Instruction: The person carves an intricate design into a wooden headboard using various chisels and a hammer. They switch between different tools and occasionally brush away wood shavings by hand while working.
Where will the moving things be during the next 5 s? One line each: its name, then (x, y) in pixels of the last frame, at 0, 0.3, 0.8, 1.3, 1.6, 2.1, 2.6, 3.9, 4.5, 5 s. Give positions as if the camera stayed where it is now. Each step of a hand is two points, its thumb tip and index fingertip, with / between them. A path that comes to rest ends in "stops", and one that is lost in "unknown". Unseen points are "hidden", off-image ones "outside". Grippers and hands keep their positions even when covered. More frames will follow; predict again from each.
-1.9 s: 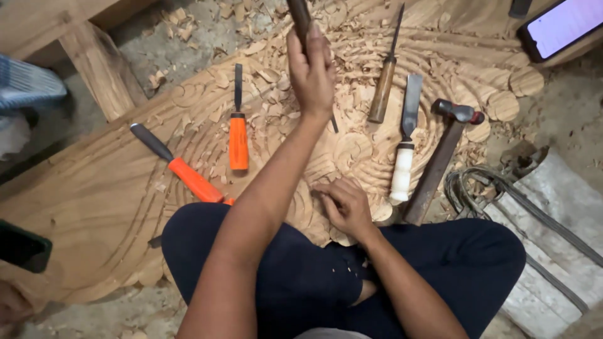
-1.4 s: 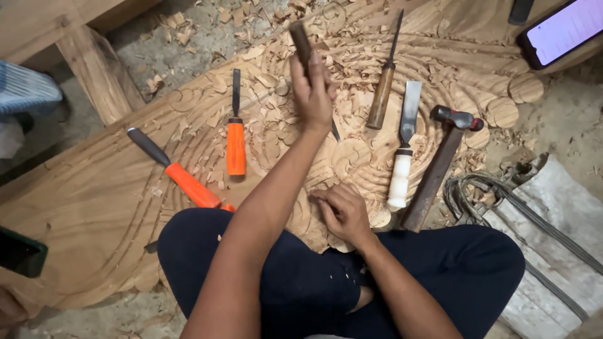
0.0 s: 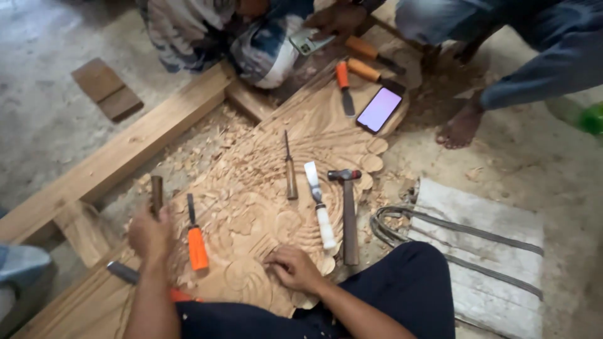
narrow chisel with dark brown wooden handle: (156, 215) (160, 239) (284, 229) (283, 174) (280, 184) stops
wide chisel with white handle: (319, 204) (319, 204) (319, 204) (319, 204) (319, 204) (319, 215) (292, 279) (280, 272) (285, 272) (286, 273)
left hand: (165, 208)/(151, 199) (178, 238)/(181, 224) (261, 247)/(269, 227) (196, 234)/(198, 227) (207, 231)/(204, 220) (254, 265)/(262, 254) (283, 250)/(285, 261) (274, 242)/(278, 255) (277, 247)/(284, 253) (277, 249)/(283, 258)
right hand: (274, 267)/(267, 263) (274, 265)/(268, 257) (289, 240)/(293, 219) (299, 194)/(304, 168) (307, 204)/(312, 179) (327, 236)/(329, 223) (311, 298)/(304, 273) (302, 292)/(295, 265) (310, 291)/(304, 264) (310, 291)/(302, 267)

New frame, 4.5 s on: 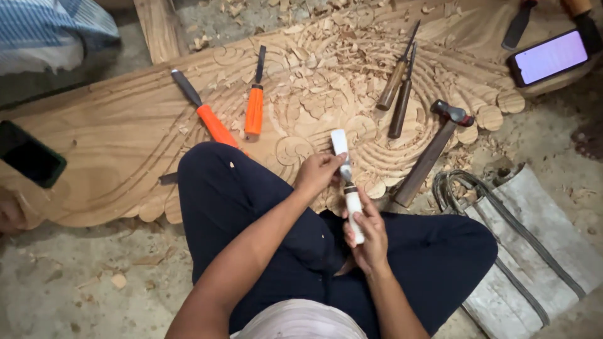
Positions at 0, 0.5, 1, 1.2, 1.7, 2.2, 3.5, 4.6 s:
wide chisel with white handle: (349, 186) (348, 187) (343, 183) (341, 183) (379, 167) (343, 191) (343, 187) (365, 178)
left hand: (342, 156)/(343, 166) (341, 159)/(341, 170) (339, 155)/(338, 165) (339, 153)/(338, 165) (332, 119)/(332, 111) (338, 164)/(334, 173) (339, 157)/(335, 170) (336, 165)/(323, 166)
right hand: (357, 214)/(361, 186) (357, 214)/(356, 188) (347, 212)/(349, 187) (343, 210)/(348, 185) (368, 197)/(384, 170) (349, 214)/(350, 187) (347, 209)/(346, 181) (365, 190)/(379, 167)

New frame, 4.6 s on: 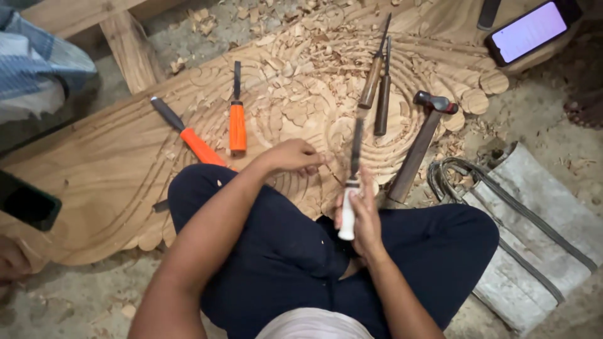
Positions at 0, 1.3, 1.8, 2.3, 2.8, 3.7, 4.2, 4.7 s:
wide chisel with white handle: (352, 179) (331, 179) (341, 193) (331, 190) (330, 170) (359, 173) (361, 176) (367, 186)
left hand: (325, 166)/(314, 168) (334, 138)/(335, 147) (330, 160)/(327, 167) (328, 151)/(325, 159) (331, 134)/(330, 144) (337, 121)/(334, 93) (339, 119)/(341, 96) (322, 117)/(326, 96)
right hand: (355, 190)/(369, 163) (324, 193)/(343, 166) (341, 205)/(345, 177) (328, 200)/(336, 174) (325, 184)/(338, 160) (351, 187)/(373, 163) (351, 190)/(365, 168) (355, 200)/(371, 177)

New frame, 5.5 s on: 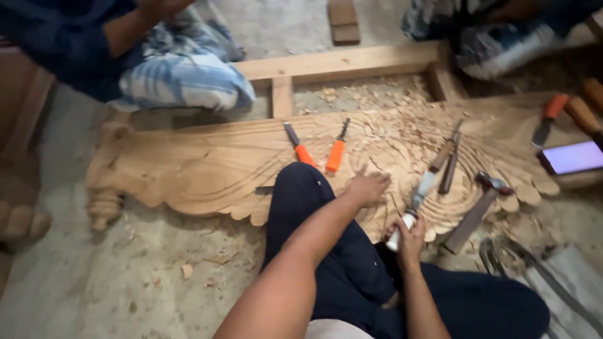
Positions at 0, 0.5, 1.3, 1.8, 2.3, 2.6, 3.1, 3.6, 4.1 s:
wide chisel with white handle: (412, 210) (402, 208) (384, 205) (382, 203) (381, 199) (381, 197) (381, 194) (381, 205) (380, 204)
left hand: (385, 202)/(389, 179) (389, 229)/(388, 220) (390, 182)/(388, 195) (386, 179)/(385, 193) (386, 173)/(386, 187) (385, 173)/(386, 186) (381, 168)/(385, 178) (385, 180)/(383, 192) (384, 178)/(383, 191)
right hand: (396, 218)/(411, 207) (389, 218)/(402, 205) (387, 211)/(388, 199) (385, 206)/(385, 196) (385, 199)/(387, 191) (384, 198)/(385, 190) (381, 202)/(384, 190) (385, 208)/(385, 199) (384, 204)/(384, 196)

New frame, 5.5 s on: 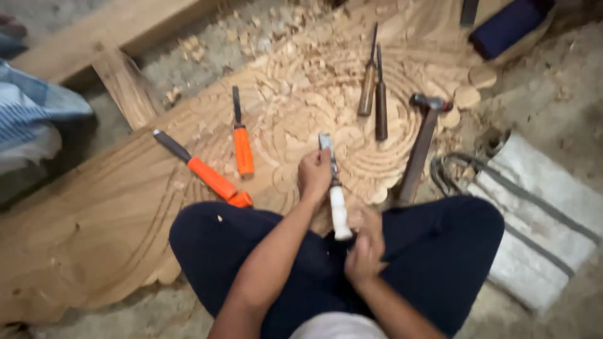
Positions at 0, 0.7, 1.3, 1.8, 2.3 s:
wide chisel with white handle: (334, 184) (330, 176) (322, 172) (285, 160) (277, 156)
left hand: (328, 148)/(334, 161) (328, 148)/(327, 158) (322, 139)/(327, 150) (281, 127)/(275, 119) (286, 144)/(288, 128)
right hand: (365, 230)/(352, 216) (331, 213)/(329, 206) (322, 201)/(329, 178) (339, 153)/(344, 136) (398, 213)/(392, 208)

